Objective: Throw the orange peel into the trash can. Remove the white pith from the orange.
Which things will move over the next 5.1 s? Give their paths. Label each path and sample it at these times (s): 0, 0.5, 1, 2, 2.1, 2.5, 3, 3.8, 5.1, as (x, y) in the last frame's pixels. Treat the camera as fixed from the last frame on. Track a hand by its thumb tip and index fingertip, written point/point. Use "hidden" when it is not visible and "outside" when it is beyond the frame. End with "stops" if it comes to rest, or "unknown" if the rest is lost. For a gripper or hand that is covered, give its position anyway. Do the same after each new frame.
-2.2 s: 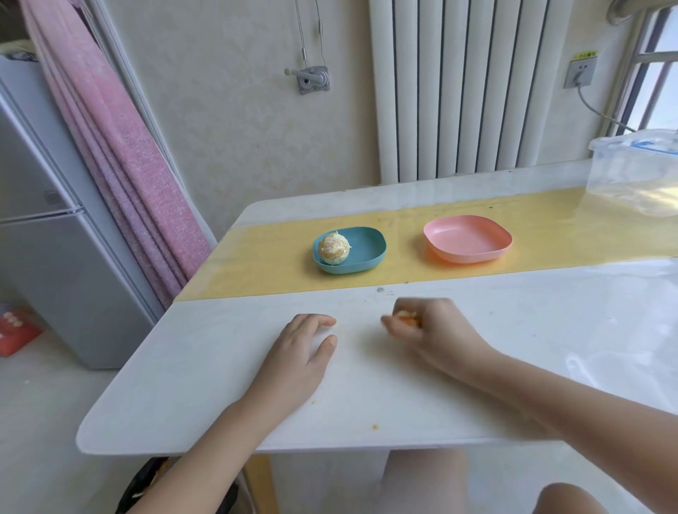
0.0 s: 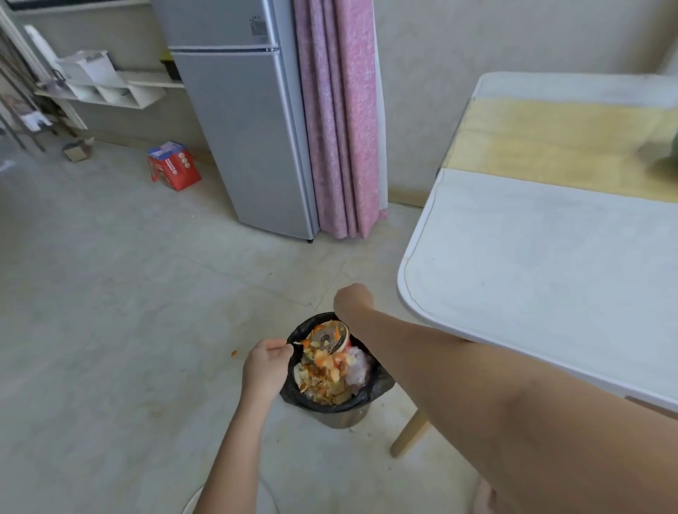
left hand: (288, 349)/(287, 344) (286, 345)/(286, 339) (279, 325)/(278, 317) outside outside outside outside outside outside

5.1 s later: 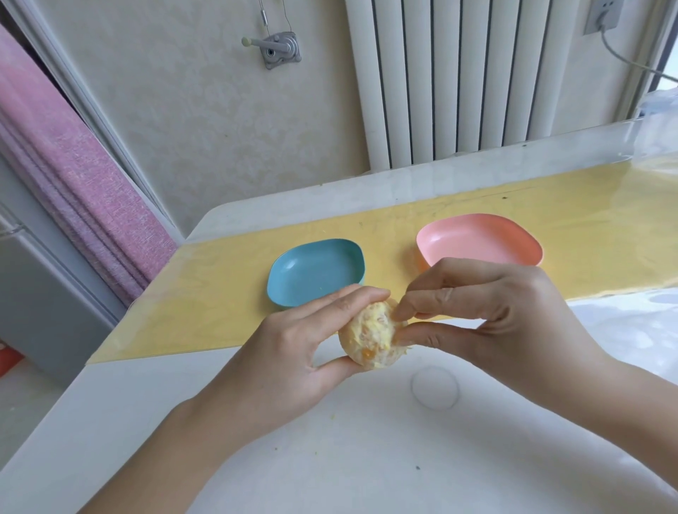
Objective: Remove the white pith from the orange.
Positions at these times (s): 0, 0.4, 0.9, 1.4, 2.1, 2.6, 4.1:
peeled orange: (374, 334) (376, 336) (374, 329) (380, 330) (371, 314) (370, 312) (351, 306)
left hand: (374, 364)/(389, 290) (376, 370)/(390, 297) (382, 376)/(387, 282) (387, 375)/(393, 281) (381, 367)/(385, 270) (384, 374)/(383, 269) (374, 348)/(358, 282)
right hand: (400, 338)/(393, 321) (402, 340)/(398, 332) (406, 321)/(396, 304) (410, 315)/(401, 316) (398, 341)/(438, 294) (400, 330)/(444, 327) (387, 357)/(396, 333)

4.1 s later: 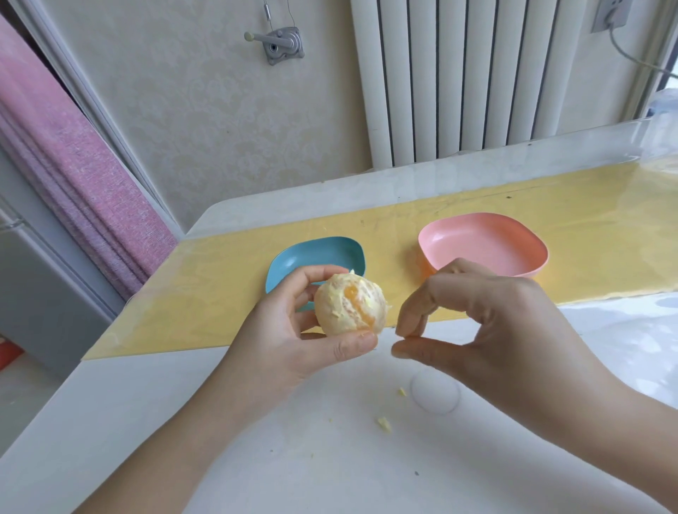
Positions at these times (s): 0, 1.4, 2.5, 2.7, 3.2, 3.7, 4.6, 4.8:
peeled orange: (350, 305) (363, 304) (332, 287) (331, 286) (342, 296) (361, 312) (365, 317) (367, 319)
left hand: (373, 349)/(357, 280) (384, 342)/(376, 266) (361, 336)/(332, 234) (355, 325)/(335, 230) (373, 339)/(351, 253) (366, 339)/(365, 259) (394, 368)/(372, 259) (401, 372)/(377, 259)
right hand: (387, 358)/(396, 333) (404, 319)/(396, 311) (403, 364)/(400, 353) (410, 361)/(410, 343) (402, 323)/(403, 331) (394, 329)/(386, 310) (402, 323)/(399, 320) (404, 319)/(401, 316)

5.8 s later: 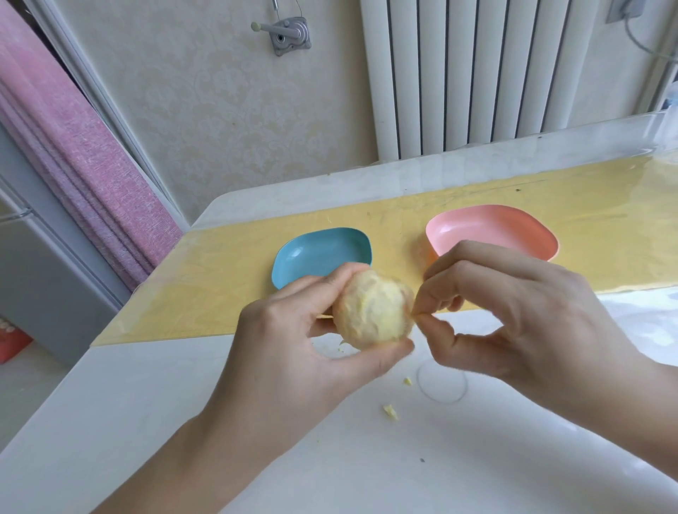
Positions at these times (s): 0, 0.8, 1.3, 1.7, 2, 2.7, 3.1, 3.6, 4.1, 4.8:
peeled orange: (373, 309) (357, 290) (369, 309) (371, 310) (382, 312) (387, 315) (359, 283) (349, 283) (371, 303) (370, 301)
left hand: (418, 351)/(395, 273) (387, 346)/(368, 261) (393, 365)/(391, 267) (396, 362)/(392, 253) (419, 376)/(401, 270) (425, 370)/(412, 290) (387, 328)/(376, 259) (371, 333)/(351, 253) (409, 365)/(391, 265) (415, 365)/(386, 252)
right hand: (418, 310)/(423, 310) (406, 326)/(398, 329) (404, 309)/(402, 299) (409, 315)/(407, 310) (418, 297)/(420, 292) (424, 287)/(429, 294) (413, 300)/(405, 300) (417, 304)/(402, 302) (409, 319)/(397, 291) (412, 313)/(409, 297)

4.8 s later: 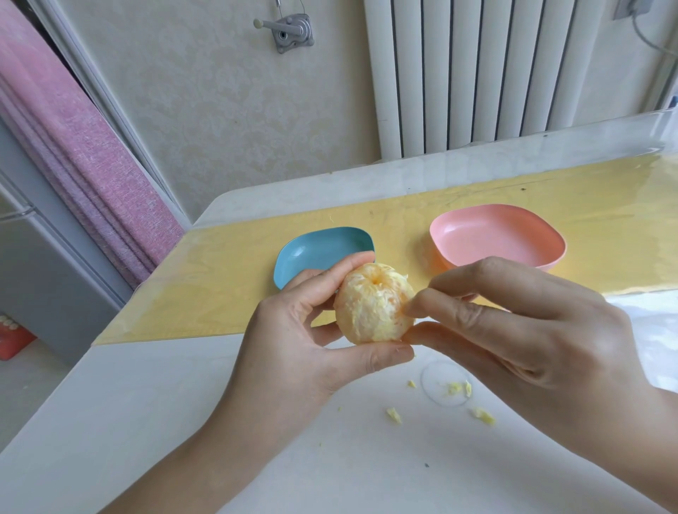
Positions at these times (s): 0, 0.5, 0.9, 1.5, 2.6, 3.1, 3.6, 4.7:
peeled orange: (374, 303) (375, 300) (372, 294) (371, 292) (345, 283) (359, 307) (378, 291) (375, 283)
left hand: (420, 370)/(390, 253) (416, 371)/(387, 247) (414, 361)/(393, 253) (411, 356)/(386, 250) (335, 252)/(380, 278) (344, 275)/(394, 297) (376, 290)/(400, 277) (422, 338)/(399, 258)
right hand: (417, 316)/(414, 299) (418, 312)/(416, 308) (421, 313)/(445, 337) (428, 315)/(438, 341) (437, 325)/(428, 331) (422, 295)/(414, 295) (412, 309)/(402, 281) (424, 292)/(414, 265)

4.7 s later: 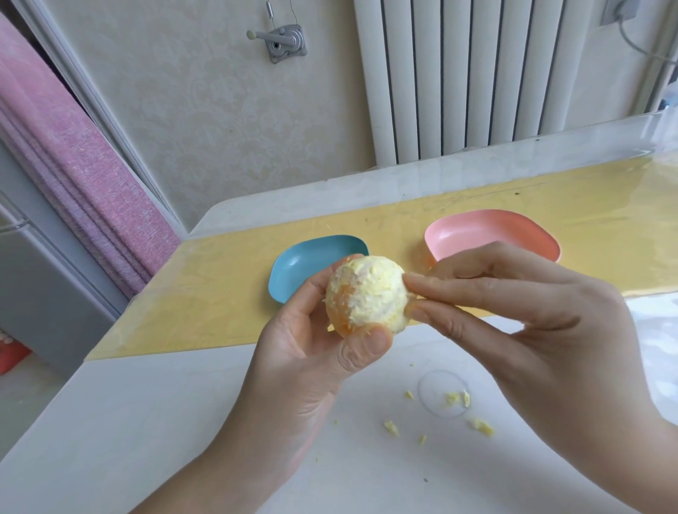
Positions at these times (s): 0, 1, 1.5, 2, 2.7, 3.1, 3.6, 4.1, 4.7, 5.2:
peeled orange: (368, 295) (355, 288) (350, 321) (365, 322) (379, 327) (365, 316) (374, 328) (363, 312) (377, 328) (381, 332)
left hand: (414, 352)/(392, 268) (376, 331)/(374, 274) (408, 367)/(372, 300) (418, 379)/(390, 288) (436, 387)/(406, 295) (415, 373)/(391, 286) (424, 383)/(395, 287) (410, 367)/(390, 273) (419, 381)/(404, 289) (420, 389)/(411, 294)
right hand: (417, 303)/(407, 276) (400, 357)/(425, 349) (402, 325)/(388, 315) (401, 328)/(396, 314) (430, 316)/(434, 326) (411, 310)/(390, 294) (426, 320)/(421, 331) (400, 338)/(388, 293) (423, 317)/(431, 327) (427, 321)/(436, 329)

